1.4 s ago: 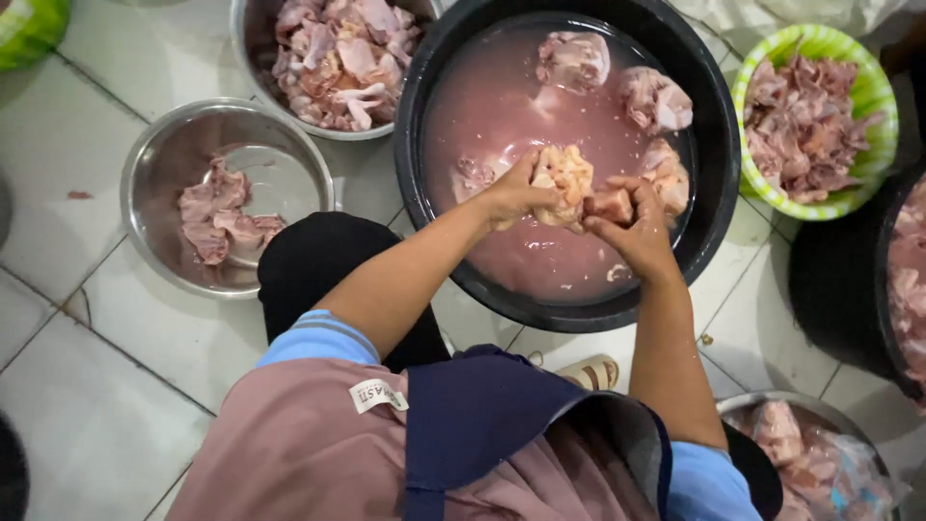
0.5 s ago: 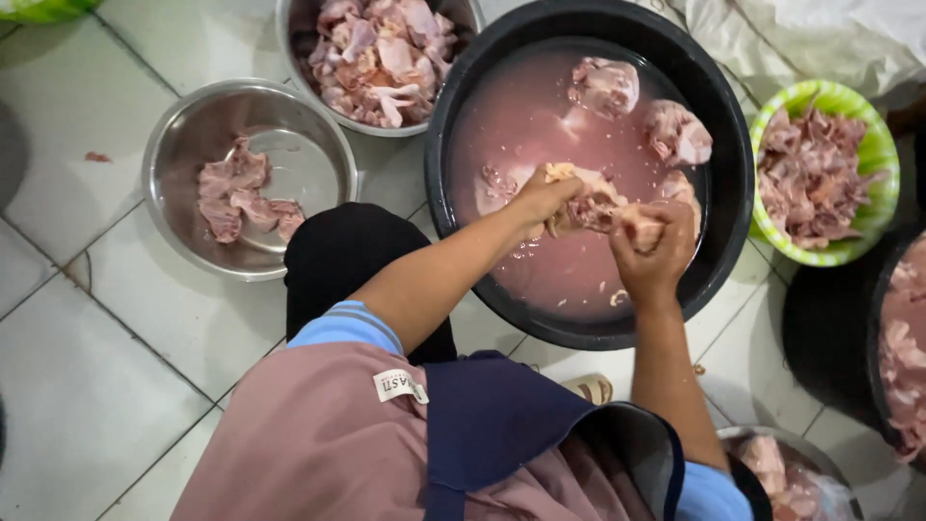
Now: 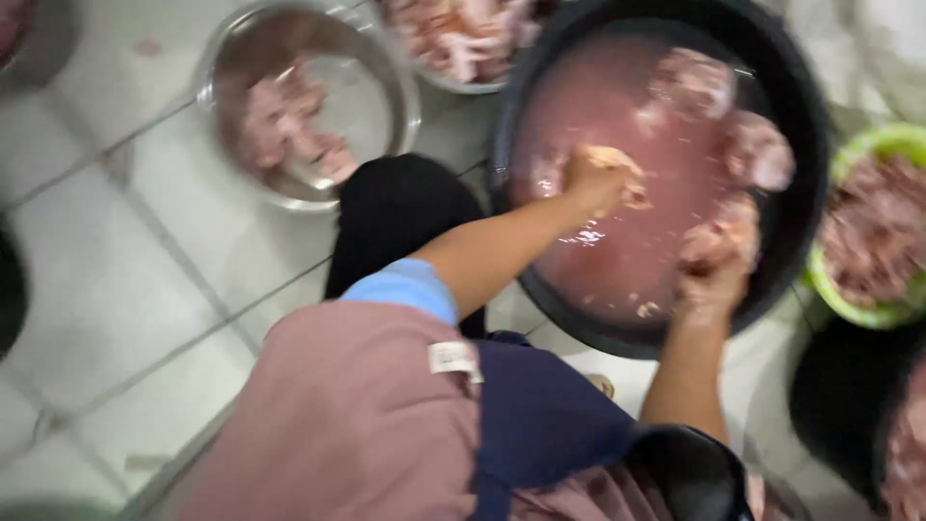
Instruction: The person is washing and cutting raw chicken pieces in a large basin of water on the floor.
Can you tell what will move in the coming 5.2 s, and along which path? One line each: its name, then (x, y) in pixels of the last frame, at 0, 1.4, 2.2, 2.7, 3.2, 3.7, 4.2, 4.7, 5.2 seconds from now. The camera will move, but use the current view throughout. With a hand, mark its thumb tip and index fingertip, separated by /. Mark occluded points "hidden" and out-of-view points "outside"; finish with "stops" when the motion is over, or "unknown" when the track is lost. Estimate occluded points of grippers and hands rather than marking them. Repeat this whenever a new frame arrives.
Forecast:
round chicken piece with yellowish skin: (611, 174) (325, 79) stops
elongated bony chicken piece: (709, 243) (652, 259) (660, 243) (677, 241) (664, 230) (655, 191) (573, 70) (628, 109) (559, 87)
small reddish chicken piece: (715, 249) (672, 269) (674, 258) (684, 267) (666, 276) (630, 294) (616, 289) (626, 298) (635, 295)
plump chicken piece with pale skin: (722, 246) (693, 252) (693, 257) (697, 274) (685, 279) (645, 295) (631, 285) (639, 295) (650, 294)
left hand: (642, 174)/(640, 172) (661, 266)/(725, 202) (665, 301)/(675, 201) (670, 274)/(705, 206) (662, 246)/(676, 220) (664, 179)/(658, 194) (556, 69)/(581, 95) (617, 107)/(626, 103) (607, 104)/(628, 93)
right hand: (722, 222)/(728, 236) (679, 255)/(676, 242) (707, 253)/(711, 245) (702, 271)/(711, 262) (716, 274)/(714, 263) (672, 288)/(652, 281) (649, 274)/(649, 269) (660, 285)/(658, 274) (673, 286)/(668, 275)

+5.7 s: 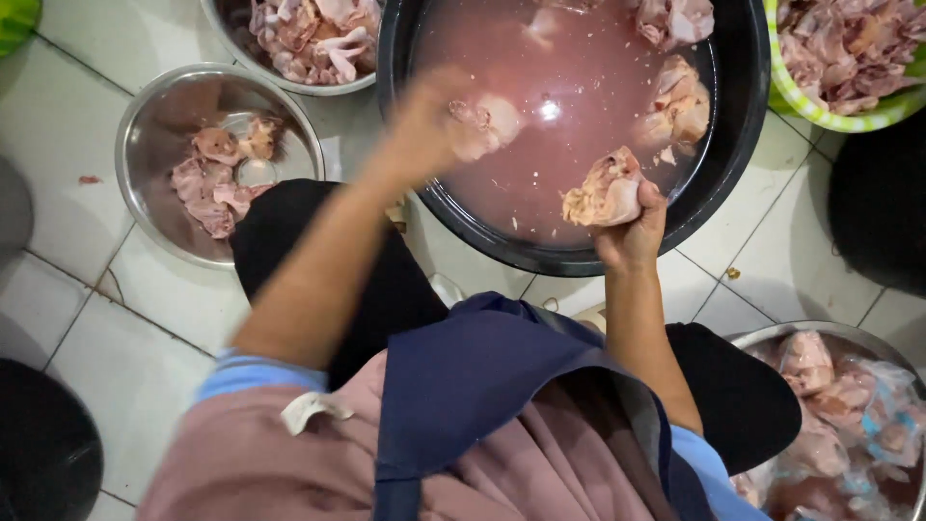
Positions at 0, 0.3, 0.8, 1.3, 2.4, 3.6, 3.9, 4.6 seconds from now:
small reddish chicken piece: (593, 197) (582, 190) (585, 189) (577, 174) (596, 162) (586, 189) (591, 187) (583, 187)
plump chicken piece with pale skin: (615, 191) (605, 192) (605, 182) (596, 163) (615, 150) (599, 181) (604, 180) (594, 182)
left hand: (489, 141)/(471, 84) (589, 218)/(585, 173) (603, 195)/(585, 195) (578, 152)/(576, 155) (585, 205)/(594, 146) (575, 220)/(588, 174) (567, 212)/(581, 175) (574, 212)/(575, 166)
right hand: (643, 188)/(625, 158) (614, 186)/(617, 173) (615, 163)/(600, 170) (602, 144)/(597, 151) (585, 183)/(621, 125) (568, 213)/(582, 175) (581, 197)/(594, 152) (572, 217)/(594, 156)

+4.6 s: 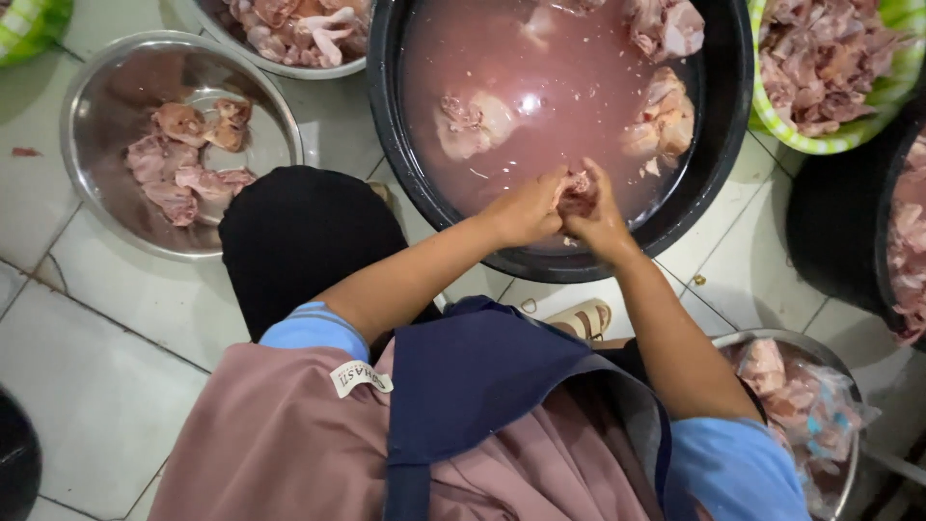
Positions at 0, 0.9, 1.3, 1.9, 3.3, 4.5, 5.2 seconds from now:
small reddish chicken piece: (573, 192) (544, 147) (561, 158) (542, 192) (570, 194) (566, 196) (565, 206)
plump chicken piece with pale skin: (584, 188) (631, 198) (845, 297) (706, 478) hidden hidden hidden
knife with wooden handle: hidden hidden hidden (696, 445) (596, 231) (601, 225) (616, 225)
left hand: (564, 217)/(567, 171) (536, 142)/(528, 124) (547, 154)/(536, 142) (539, 200)/(535, 168) (572, 192)/(567, 176) (570, 195)/(556, 171) (570, 202)/(559, 199)
right hand: (561, 221)/(585, 161) (629, 199)/(653, 194) (831, 308)/(862, 314) (716, 495)/(723, 496) (608, 251)/(590, 222) (607, 239)/(594, 224) (622, 218)/(607, 231)

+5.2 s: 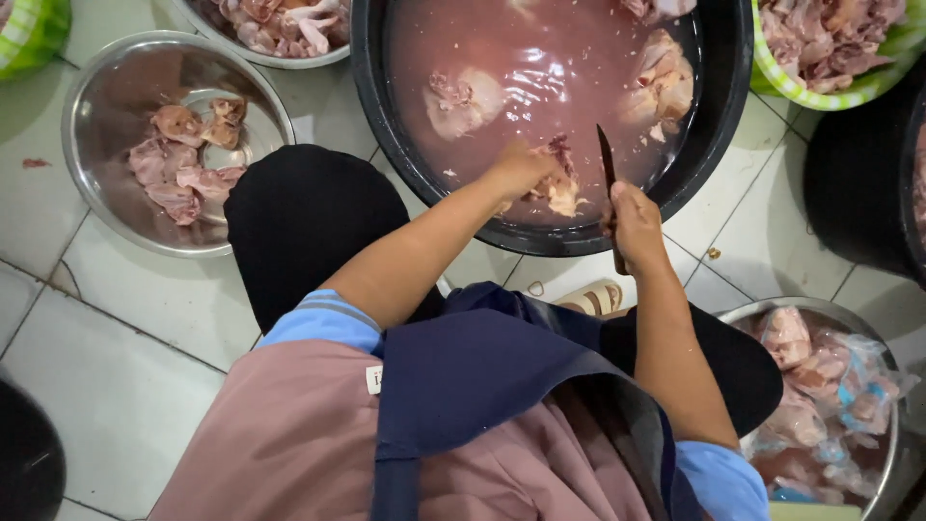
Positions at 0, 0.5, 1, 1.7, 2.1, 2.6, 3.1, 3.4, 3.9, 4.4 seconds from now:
small reddish chicken piece: (556, 177) (562, 193) (563, 193) (559, 200) (564, 175) (557, 150) (557, 151) (564, 160) (560, 155) (556, 137)
knife with wooden handle: (612, 195) (572, 171) (582, 162) (574, 166) (640, 163) (609, 181) (586, 188) (585, 186) (581, 186) (584, 177)
left hand: (560, 171)/(549, 170) (570, 180)/(554, 170) (570, 174)/(560, 170) (571, 183)/(569, 181) (557, 176)/(550, 150) (560, 153)/(551, 132) (578, 159)/(574, 143) (580, 169)/(578, 153) (565, 162)/(574, 145) (568, 138)/(568, 123)
right hand: (616, 186)/(602, 201) (571, 181)/(574, 148) (583, 171)/(584, 144) (572, 178)/(575, 152) (649, 149)/(646, 140) (615, 168)/(610, 143) (593, 177)/(590, 148) (597, 168)/(589, 151) (594, 156)/(580, 171) (589, 155)/(584, 167)

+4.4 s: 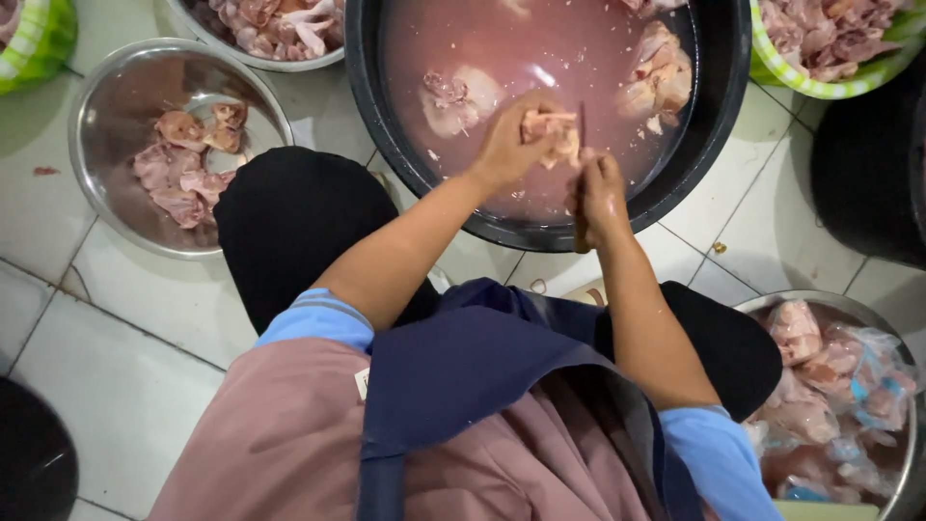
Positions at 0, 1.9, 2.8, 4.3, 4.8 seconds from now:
plump chicken piece with pale skin: hidden (715, 448) (730, 440) (582, 117) (565, 105)
knife with wooden handle: (582, 174) (730, 485) (728, 473) (601, 132) (632, 132)
right hand: (585, 151)/(581, 163) (738, 470)/(746, 483) (747, 445)/(744, 454) (606, 134)/(604, 104) (622, 129)/(625, 107)

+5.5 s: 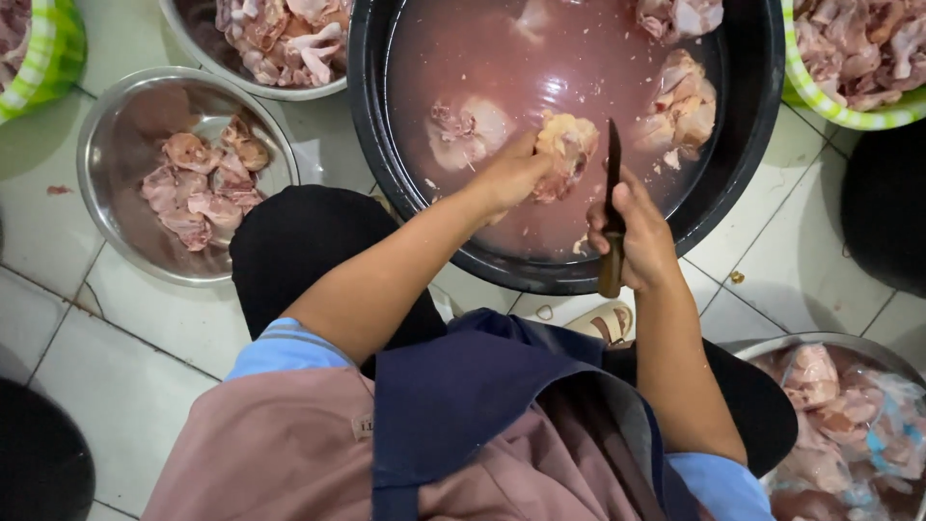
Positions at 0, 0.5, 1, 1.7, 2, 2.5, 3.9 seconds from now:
plump chicken piece with pale skin: (564, 153) (541, 136) (539, 139) (537, 134) (540, 141) (594, 202) (559, 135)
knife with wooden handle: (612, 208) (582, 221) (580, 212) (577, 208) (617, 207) (622, 207) (656, 193)
left hand: (552, 161)/(558, 149) (555, 155)/(550, 130) (548, 147)/(544, 123) (544, 145)/(541, 128) (551, 143)/(553, 135) (582, 223)/(607, 181) (571, 166)/(539, 103)
right hand: (621, 184)/(611, 161) (585, 206)/(582, 172) (584, 199)/(580, 167) (568, 219)/(570, 199) (625, 188)/(599, 202) (611, 201)/(606, 190) (677, 170)/(659, 139)

